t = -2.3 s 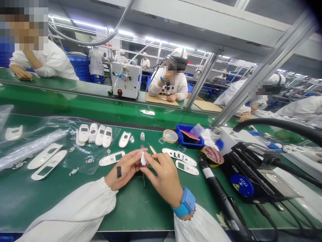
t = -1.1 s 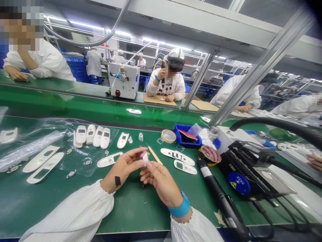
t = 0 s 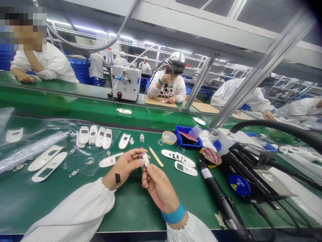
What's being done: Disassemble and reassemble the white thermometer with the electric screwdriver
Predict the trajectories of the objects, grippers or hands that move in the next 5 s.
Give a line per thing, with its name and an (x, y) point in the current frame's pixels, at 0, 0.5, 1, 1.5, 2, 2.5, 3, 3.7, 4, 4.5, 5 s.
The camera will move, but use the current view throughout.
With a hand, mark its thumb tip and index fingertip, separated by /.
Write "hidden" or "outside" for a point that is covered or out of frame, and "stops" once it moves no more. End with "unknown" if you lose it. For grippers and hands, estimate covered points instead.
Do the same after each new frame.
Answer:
white backlight plate: (146, 159) (146, 163) (147, 159) (158, 155) (153, 159) (157, 153) (117, 159) (113, 162) stops
clear plastic display frame: (142, 159) (144, 163) (144, 162) (144, 158) (143, 159) (115, 136) (103, 133) (112, 138) (132, 150) (138, 156) (136, 154)
dark square LCD glass: hidden (144, 163) (144, 162) (144, 158) (143, 158) (115, 136) (103, 133) (112, 138) (132, 150) (138, 156) (136, 154)
left hand: (145, 160)/(147, 151) (146, 159)/(149, 154) (144, 157)/(148, 152) (142, 154)/(148, 150) (141, 155)/(149, 151) (113, 137)/(120, 130) (98, 134)/(104, 126) (109, 137)/(115, 130) (130, 149)/(134, 141) (137, 153)/(142, 147) (136, 150)/(140, 145)
right hand: (147, 164)/(145, 171) (146, 172)/(146, 155) (150, 169)/(145, 160) (164, 156)/(161, 158) (159, 159)/(155, 159) (163, 154)/(161, 158) (120, 153)/(122, 158) (122, 153)/(124, 158) (142, 148)/(139, 145) (144, 153)/(140, 152) (146, 148)/(144, 147)

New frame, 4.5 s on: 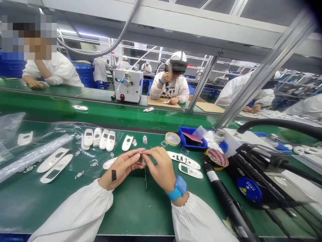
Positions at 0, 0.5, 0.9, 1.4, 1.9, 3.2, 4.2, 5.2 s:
clear plastic display frame: (141, 158) (138, 156) (144, 159) hidden hidden hidden hidden outside
dark square LCD glass: (141, 158) (138, 156) (145, 160) (144, 160) (136, 155) hidden (170, 166) outside
left hand: (140, 155)/(145, 149) (138, 152)/(143, 147) (145, 156)/(149, 149) (147, 164)/(147, 155) (138, 159)/(138, 154) (107, 157)/(109, 152) (152, 162)/(159, 158) outside
right hand: (146, 155)/(142, 154) (149, 151)/(146, 149) (149, 149)/(142, 151) (155, 146)/(143, 150) (151, 145)/(140, 149) (115, 156)/(115, 155) (175, 169)/(171, 158) outside

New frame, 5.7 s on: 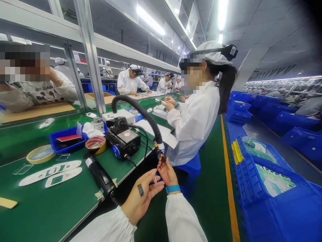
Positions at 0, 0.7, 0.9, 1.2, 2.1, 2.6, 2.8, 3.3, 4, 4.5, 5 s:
clear plastic display frame: (155, 180) (168, 161) (167, 161) (164, 163) (166, 159) (160, 161) (160, 161) (159, 162) (157, 162) (167, 161) (166, 157)
dark square LCD glass: (164, 159) (181, 168) (182, 168) (170, 163) (178, 164) (168, 163) (164, 159) (161, 157) (166, 160) (176, 161) (183, 162)
left hand: (155, 172)/(156, 171) (166, 155)/(168, 154) (165, 155)/(167, 154) (161, 159)/(162, 157) (172, 160)/(165, 154) (164, 161)/(158, 158) (157, 160)/(154, 161) (154, 159)/(154, 159) (155, 156)/(155, 156) (164, 155)/(166, 155) (165, 152)/(167, 152)
right hand: (166, 157)/(162, 155) (184, 166)/(179, 164) (186, 166)/(181, 164) (171, 159)/(167, 158) (181, 162)/(176, 160) (171, 159)/(166, 158) (167, 156)/(162, 155) (163, 160)/(163, 154) (168, 158)/(163, 156) (179, 160)/(174, 156) (185, 165)/(183, 157)

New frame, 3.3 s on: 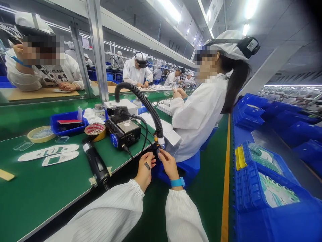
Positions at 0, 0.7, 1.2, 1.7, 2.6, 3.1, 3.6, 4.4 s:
clear plastic display frame: (156, 156) (154, 156) (164, 157) (165, 153) (164, 156) (90, 189) outside outside
dark square LCD glass: (159, 152) (164, 156) (174, 158) (182, 160) (178, 160) (161, 157) (119, 173) outside
left hand: (152, 153)/(152, 153) (153, 150)/(152, 150) (163, 150)/(165, 151) (163, 148)/(166, 148) (162, 151)/(165, 151) (82, 184)/(99, 175) outside unknown
right hand: (160, 155)/(161, 150) (166, 154)/(162, 152) (178, 157)/(173, 153) (183, 163)/(183, 155) (181, 158)/(178, 154) (165, 154)/(160, 154) unknown

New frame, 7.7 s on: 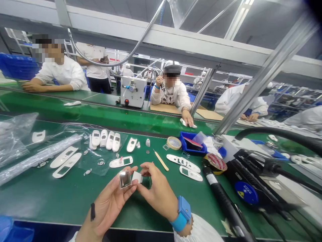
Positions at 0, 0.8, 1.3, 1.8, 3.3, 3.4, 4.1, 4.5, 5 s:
white backlight plate: (137, 177) (233, 218) outside outside outside outside (149, 182) (148, 183) (135, 183)
clear plastic display frame: (125, 179) (200, 203) outside outside (205, 200) (183, 190) (147, 184) (146, 185) (134, 185)
dark square LCD glass: (125, 179) (200, 203) outside outside (205, 200) (183, 190) (147, 183) hidden hidden
left hand: (122, 176)/(128, 168) (196, 195)/(205, 192) outside outside (202, 192)/(206, 188) (180, 184)/(185, 180) (147, 178)/(152, 174) (146, 178)/(150, 173) (132, 179)/(137, 173)
right hand: (139, 184)/(140, 169) (243, 216)/(223, 224) outside outside outside unknown

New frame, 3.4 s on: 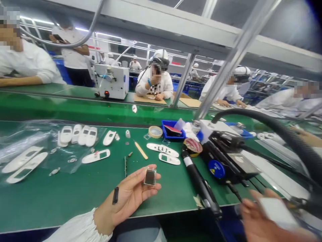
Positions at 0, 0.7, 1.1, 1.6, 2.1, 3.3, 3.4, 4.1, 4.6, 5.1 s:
white backlight plate: (292, 240) (116, 175) (115, 176) (105, 178) (104, 180) (99, 182) (99, 182) (101, 182) stops
clear plastic display frame: (150, 177) (113, 176) (114, 178) (104, 179) (103, 181) (99, 182) (100, 183) stops
dark square LCD glass: (150, 177) (114, 176) hidden hidden hidden hidden hidden hidden hidden hidden
small pink connector strip: (97, 153) (97, 153) (97, 153) (97, 153) (97, 153) (101, 173) (101, 174) stops
left hand: (146, 171)/(154, 167) (113, 170)/(121, 166) (114, 170)/(120, 165) (101, 174)/(108, 167) (100, 175)/(109, 168) (95, 177)/(104, 169) (96, 176)/(104, 169) (98, 176)/(105, 169) stops

